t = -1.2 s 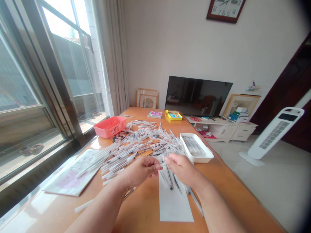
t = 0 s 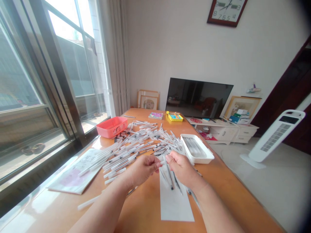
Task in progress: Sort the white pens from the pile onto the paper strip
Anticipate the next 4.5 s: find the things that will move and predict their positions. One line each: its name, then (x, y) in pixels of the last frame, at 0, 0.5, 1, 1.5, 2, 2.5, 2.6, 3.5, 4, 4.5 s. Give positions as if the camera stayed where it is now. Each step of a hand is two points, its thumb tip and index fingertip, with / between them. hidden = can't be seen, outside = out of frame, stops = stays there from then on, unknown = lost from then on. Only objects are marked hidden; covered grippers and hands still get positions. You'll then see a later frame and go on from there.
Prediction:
translucent white pen: (162, 162) (163, 162) (164, 160) (164, 160) (161, 159) (149, 153) (147, 153) (158, 169) (170, 156) (170, 156)
left hand: (164, 164)/(161, 169) (163, 163)/(160, 169) (162, 164)/(162, 168) (162, 163)/(161, 169) (161, 161)/(160, 164) (153, 150)/(153, 152) (151, 149)/(150, 151) (165, 161)/(165, 163) (150, 160)/(153, 159) (149, 163)/(151, 162)
right hand: (168, 156)/(171, 166) (168, 156)/(170, 165) (168, 155)/(172, 165) (169, 153)/(173, 163) (175, 151)/(174, 161) (182, 174)/(180, 173) (181, 176)/(178, 173) (164, 156)/(164, 160) (179, 147)/(179, 151) (179, 147)/(179, 151)

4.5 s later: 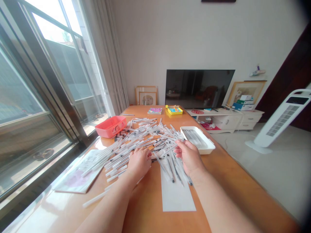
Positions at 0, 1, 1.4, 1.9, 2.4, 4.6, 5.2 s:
translucent white pen: (168, 150) (168, 147) (168, 146) (160, 150) (156, 155) hidden (189, 135)
left hand: (149, 158)/(151, 158) (152, 149)/(154, 152) (157, 150)/(158, 156) (150, 145)/(154, 150) (149, 144)/(153, 145) (155, 147)/(154, 151) (150, 143)/(149, 149)
right hand: (177, 140)/(177, 144) (179, 138)/(179, 142) (180, 138)/(179, 142) (169, 146)/(173, 149) (158, 158)/(157, 158) unknown

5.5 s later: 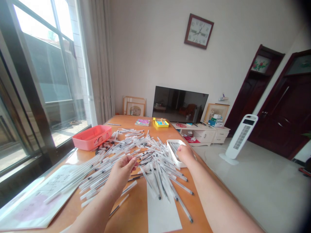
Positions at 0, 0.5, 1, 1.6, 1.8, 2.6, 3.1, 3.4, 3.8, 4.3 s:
left hand: (140, 157)/(137, 163) (137, 156)/(135, 162) (131, 154)/(130, 158) (115, 162)/(115, 161) (112, 169)/(114, 167) (115, 169)/(117, 168) (116, 169)/(118, 168) (115, 157)/(115, 153) (114, 154)/(113, 153) (113, 158)/(114, 159)
right hand: (179, 154)/(178, 153) (180, 153)/(179, 154) (174, 152)/(173, 153) (166, 162)/(166, 165) (166, 163)/(165, 166) (162, 164)/(162, 168) stops

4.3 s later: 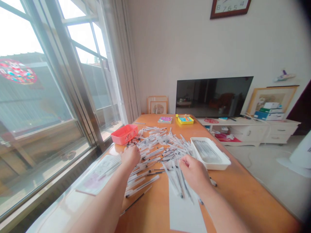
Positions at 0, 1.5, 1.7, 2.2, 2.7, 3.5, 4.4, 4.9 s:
translucent white pen barrel: (173, 182) (173, 182) (173, 182) (175, 168) (173, 164) (169, 169) (171, 168) (173, 170)
left hand: (138, 151)/(139, 153) (155, 167)/(158, 169) (156, 162)/(157, 164) (148, 155)/(151, 155) (151, 150)/(150, 151) (156, 151)/(154, 154) (152, 147)/(153, 147) (154, 146)/(157, 145)
right hand: (182, 161)/(182, 166) (180, 161)/(178, 161) (175, 165)/(174, 166) (174, 165)/(174, 168) (173, 165)/(173, 168) (169, 171)/(171, 176) (171, 168)/(169, 170) (174, 163)/(172, 165)

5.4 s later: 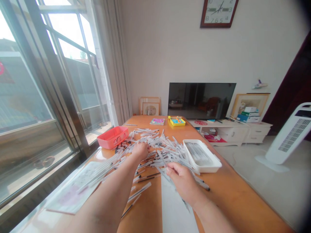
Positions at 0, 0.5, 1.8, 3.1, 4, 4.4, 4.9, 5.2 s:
translucent white pen barrel: (167, 177) (166, 174) (163, 170) stops
left hand: (149, 150)/(150, 150) (149, 149)/(150, 147) (145, 156)/(147, 154) (147, 159)/(148, 160) (150, 159)/(149, 159) (146, 155)/(149, 156) (149, 158)/(152, 156) (149, 155)/(149, 162)
right hand: (167, 168)/(165, 172) (168, 169)/(164, 169) (168, 172)/(163, 171) (167, 174)/(163, 174) (166, 171)/(165, 176) (166, 168)/(164, 177) (167, 168)/(167, 180) (165, 169)/(164, 177)

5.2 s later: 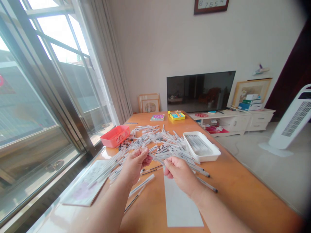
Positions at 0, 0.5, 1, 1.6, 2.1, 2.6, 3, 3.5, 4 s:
translucent white pen barrel: (161, 162) (160, 163) (160, 163) (160, 164) (160, 165) (160, 166) (160, 171) (161, 176) (163, 177)
left hand: (149, 149)/(150, 156) (149, 151)/(152, 151) (149, 152)/(151, 154) (148, 152)/(150, 152) (149, 152)/(150, 155) (149, 152)/(148, 158) (153, 154)/(150, 161) (152, 155)/(153, 158) (156, 157)/(158, 161)
right hand: (165, 160)/(165, 168) (163, 163)/(162, 172) (162, 163)/(161, 172) (162, 163)/(161, 172) (162, 163)/(161, 173) (161, 163)/(159, 173) (158, 170)/(160, 177) (160, 171)/(155, 181) (160, 168)/(160, 177)

